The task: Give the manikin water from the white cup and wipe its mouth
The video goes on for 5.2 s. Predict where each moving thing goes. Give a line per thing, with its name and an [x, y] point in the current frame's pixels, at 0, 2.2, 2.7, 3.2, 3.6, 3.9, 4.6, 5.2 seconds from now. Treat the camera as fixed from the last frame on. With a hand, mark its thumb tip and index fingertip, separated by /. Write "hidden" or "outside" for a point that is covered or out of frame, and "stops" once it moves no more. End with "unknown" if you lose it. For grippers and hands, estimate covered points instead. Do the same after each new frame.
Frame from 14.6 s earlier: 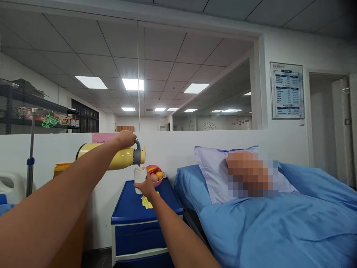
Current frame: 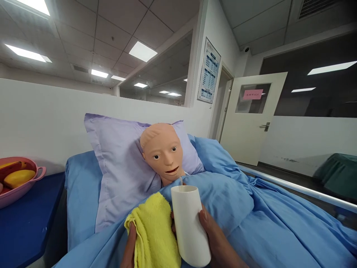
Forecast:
white cup with straw: [190, 225] [188, 223] [188, 223] [191, 222] [195, 219] [203, 214] stops
yellow cloth: hidden hidden hidden [154, 237] [142, 187] [188, 169] [171, 175] [188, 167]
right hand: [197, 207]/[182, 196] [194, 207]/[182, 196] [195, 208]/[182, 196] [197, 210]/[187, 193] [196, 217]/[195, 192] [202, 211]/[201, 198] [205, 204]/[203, 190] [207, 204]/[201, 192]

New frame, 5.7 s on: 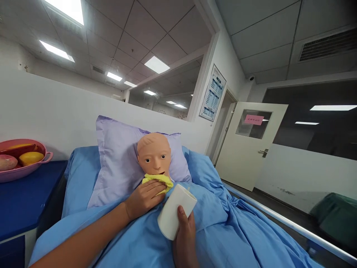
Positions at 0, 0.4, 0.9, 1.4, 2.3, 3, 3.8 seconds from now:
yellow cloth: [158, 182] [168, 172] [158, 179] [167, 175] [166, 181] [163, 181] [156, 191]
left hand: [163, 198]/[167, 195] [170, 180]/[175, 178] [162, 194]/[167, 190] [170, 184]/[176, 179] [166, 188]/[171, 185] [163, 191]/[167, 189] [147, 196]/[158, 196]

